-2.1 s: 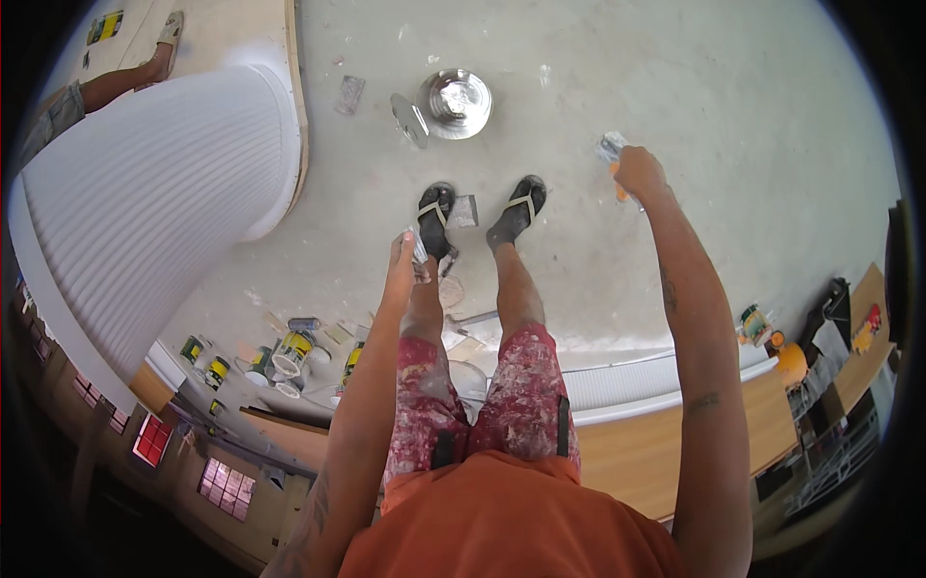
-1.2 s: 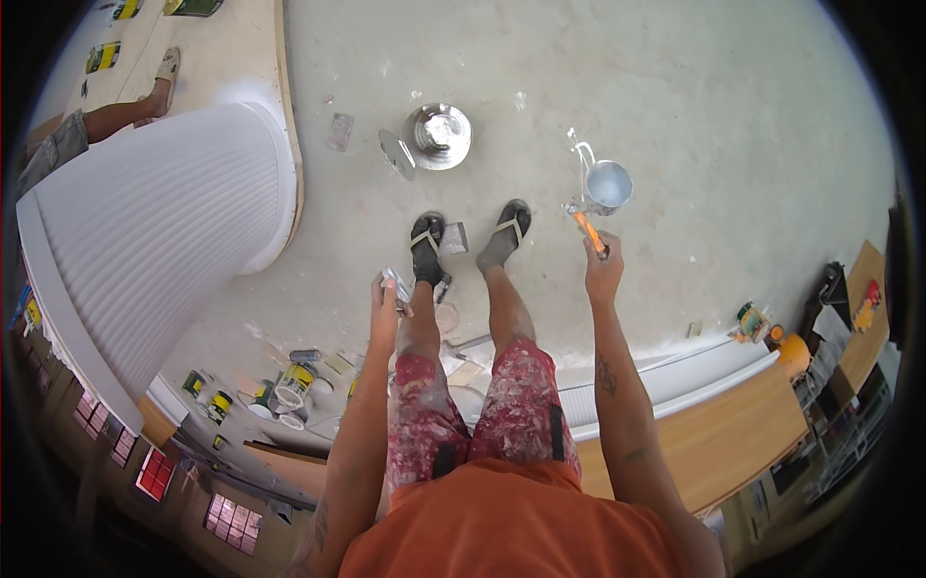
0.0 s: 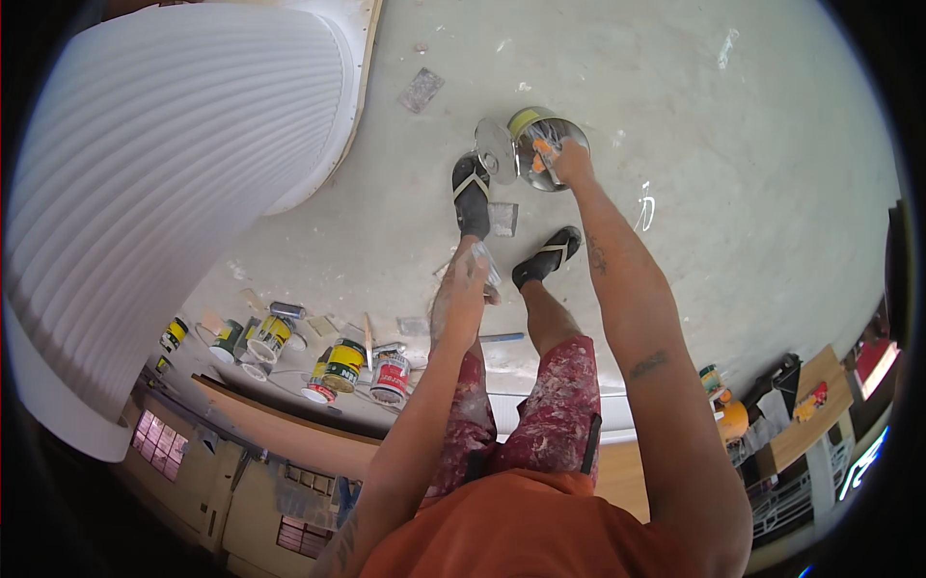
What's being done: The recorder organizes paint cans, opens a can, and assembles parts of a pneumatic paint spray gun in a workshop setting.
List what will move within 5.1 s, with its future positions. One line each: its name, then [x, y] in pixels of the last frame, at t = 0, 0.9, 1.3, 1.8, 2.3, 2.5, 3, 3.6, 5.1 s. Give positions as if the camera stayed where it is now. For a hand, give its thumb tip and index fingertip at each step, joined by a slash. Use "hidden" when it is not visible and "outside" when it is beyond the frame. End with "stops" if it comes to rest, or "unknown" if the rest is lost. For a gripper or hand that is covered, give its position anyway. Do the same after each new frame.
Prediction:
orange spray gun body: [547, 156] [560, 170] [567, 203] [597, 230] [610, 216] [605, 223] [521, 230] [470, 184] [466, 182]
paint-streaked metal spray gun cup: [538, 139] [545, 141] [559, 148] [596, 171] [618, 161] [619, 160] [570, 152] [552, 221] [493, 262]
small metal spray cup lid: [486, 266] [512, 240] [513, 180] [537, 152] [542, 138] [546, 134] hidden hidden hidden
left hand: [479, 258]/[481, 252] [509, 234]/[503, 231] [515, 175]/[501, 174] [549, 149]/[519, 153] [540, 134]/[525, 153] [540, 156]/[530, 169] [545, 259]/[535, 238] [482, 204]/[474, 193] [473, 204]/[464, 187]
right hand: [551, 154]/[562, 149] [573, 193]/[579, 188] [582, 229]/[587, 220] [607, 261]/[610, 251] [610, 250]/[613, 240] [604, 259]/[608, 248] [533, 288]/[540, 274] [555, 245]/[583, 154] [511, 258]/[492, 258]

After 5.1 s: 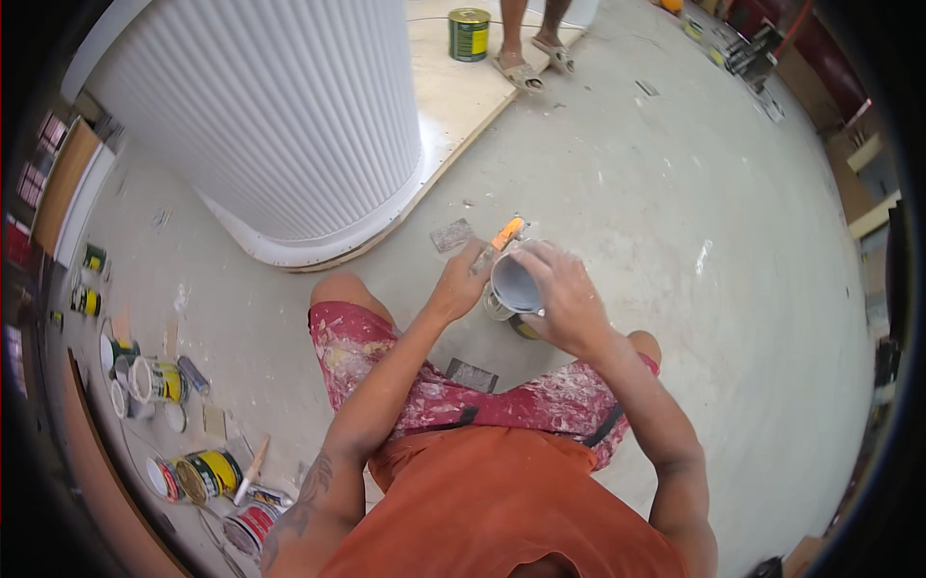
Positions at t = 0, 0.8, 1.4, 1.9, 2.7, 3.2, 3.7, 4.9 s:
orange spray gun body: [499, 241] [501, 270] [549, 266] [546, 264] [543, 256] [550, 242] [548, 274] [542, 254]
paint-streaked metal spray gun cup: [518, 282] [527, 303] [559, 309] [572, 293] [629, 222] [556, 294] [618, 247] [559, 307]
left hand: [500, 260]/[491, 255] [494, 318]/[492, 282] [539, 293]/[538, 270] [535, 277]/[535, 260] [527, 289]/[529, 268] [533, 266]/[530, 246] [529, 309]/[527, 280] [524, 273]/[529, 260]
right hand: [530, 304]/[532, 244] [534, 346]/[513, 332] [593, 308]/[583, 293] [569, 314]/[595, 273] [702, 259]/[684, 220] [598, 300]/[586, 296] [665, 257]/[638, 234] [639, 283]/[608, 275]

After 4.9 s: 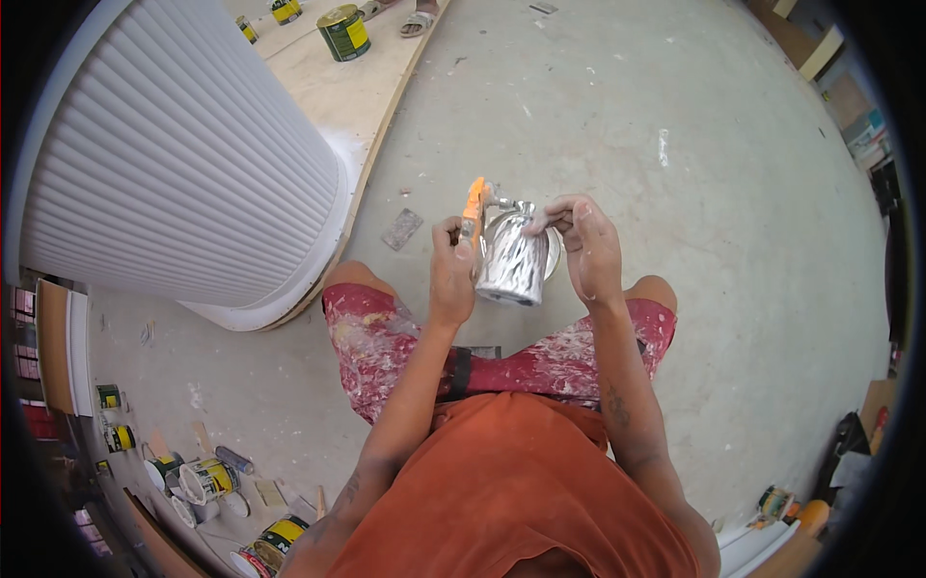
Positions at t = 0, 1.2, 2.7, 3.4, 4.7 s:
orange spray gun body: [473, 214] [483, 206] [387, 243] [379, 256] [333, 222]
paint-streaked metal spray gun cup: [512, 260] [523, 256] [431, 128] [463, 152] [515, 256]
left hand: [459, 242]/[465, 225] [470, 241]/[475, 222] [357, 251]/[388, 243] [361, 263]/[380, 244] [300, 258]/[349, 239]
right hand: [581, 202]/[546, 207] [535, 274]/[540, 215] [594, 295]/[575, 278] [480, 158]/[459, 141] [563, 386]/[569, 370]

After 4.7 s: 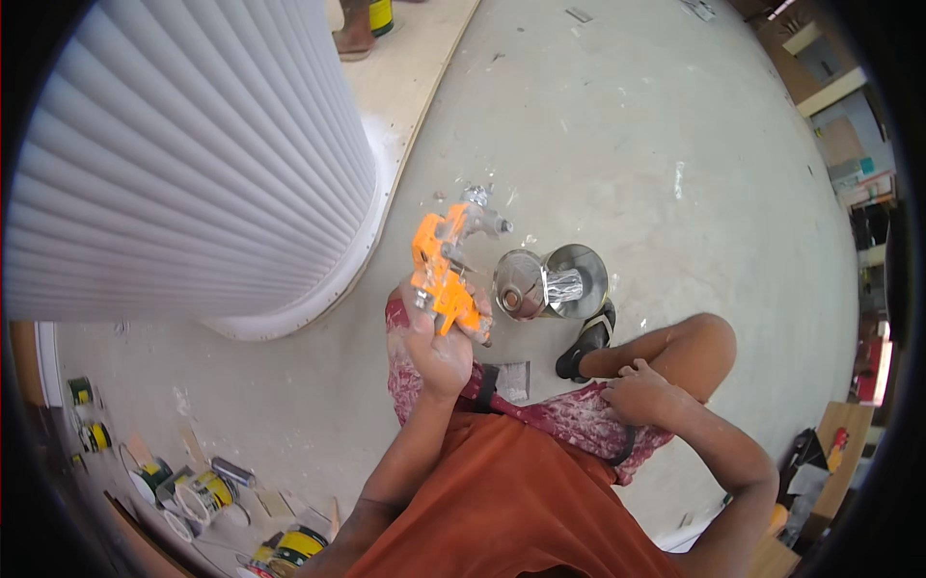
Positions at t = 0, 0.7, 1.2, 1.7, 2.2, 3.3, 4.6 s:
orange spray gun body: [444, 269] [550, 329] [509, 391] [509, 397] [511, 396] [517, 342] [536, 323]
left hand: [408, 313]/[456, 286] [523, 405]/[511, 325] [512, 420]/[500, 394] [512, 429]/[502, 400] [516, 420]/[504, 395] [459, 368]/[525, 352] [505, 296]/[541, 334]
right hand: [612, 412]/[616, 398] [574, 313]/[595, 311] [526, 385]/[525, 377] [522, 398]/[526, 396] [523, 391]/[520, 383] [621, 453]/[621, 462] [612, 437]/[616, 454]

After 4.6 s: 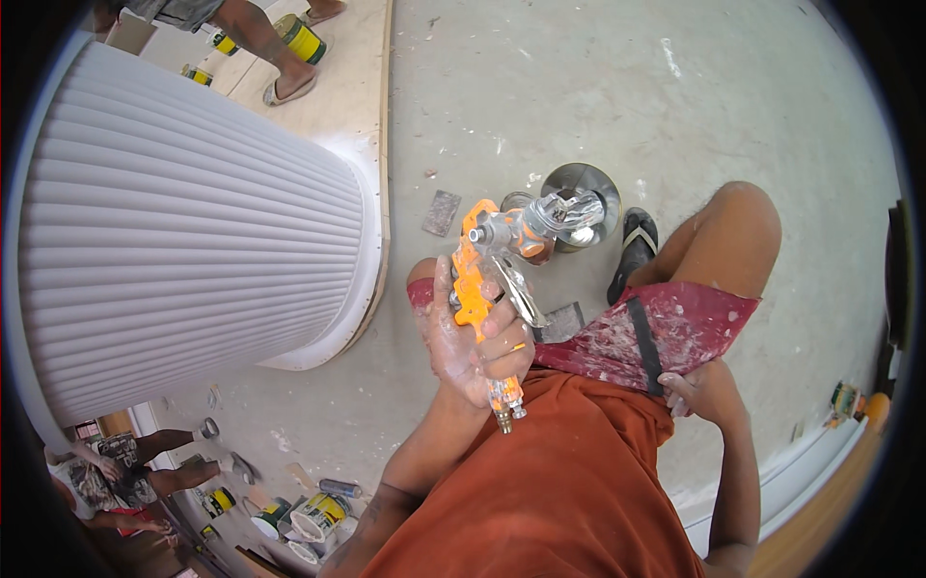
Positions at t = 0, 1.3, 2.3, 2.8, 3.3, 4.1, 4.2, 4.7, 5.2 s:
orange spray gun body: [480, 282] [464, 269] [421, 298] [228, 153] hidden hidden hidden hidden hidden
left hand: [443, 263]/[479, 294] [375, 314]/[494, 289] [405, 306]/[445, 303] [204, 178]/[279, 172] unknown
right hand: [665, 377]/[675, 396] [667, 379]/[677, 395] [680, 253]/[680, 261] [649, 13]/[638, 22] outside/[574, 12] unknown

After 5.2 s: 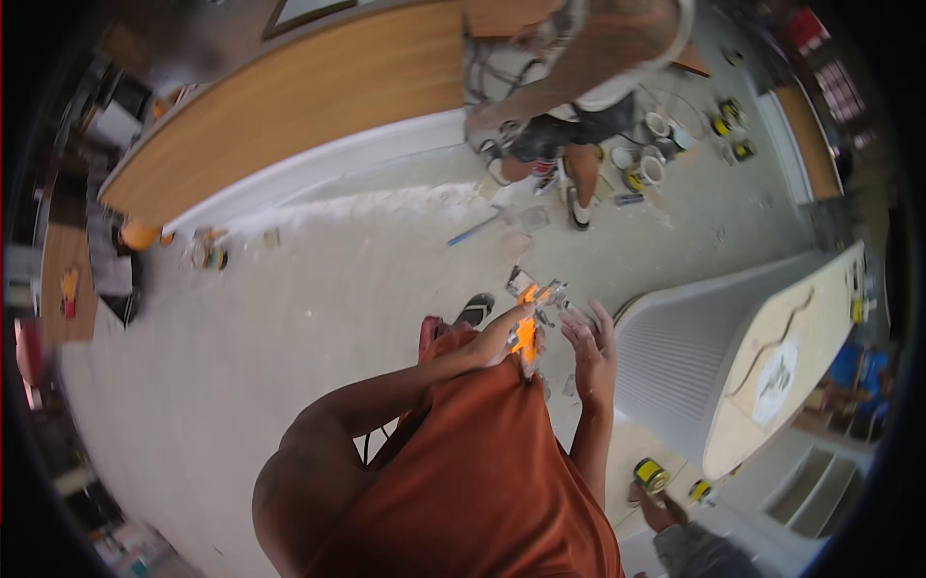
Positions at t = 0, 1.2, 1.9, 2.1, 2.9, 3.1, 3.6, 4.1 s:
orange spray gun body: [527, 324] [401, 261] [419, 225] [425, 216] [409, 228] [411, 230] [411, 237] [406, 237]
claw hammer with blue handle: [477, 228] [477, 228] [472, 234] [475, 237] [436, 253] [433, 255] stops
left hand: [526, 303]/[539, 322] [398, 264]/[405, 261] [425, 224]/[429, 222] [427, 220]/[434, 214] [401, 240]/[409, 229] [404, 240]/[413, 231] [401, 245]/[410, 231] [393, 244]/[405, 230]
right hand: [588, 330]/[591, 307] [494, 306]/[489, 304] [496, 218]/[499, 218] [490, 226]/[492, 226] [438, 240]/[438, 246] [436, 241]/[436, 247] [431, 248]/[434, 251] [414, 245]/[427, 243]

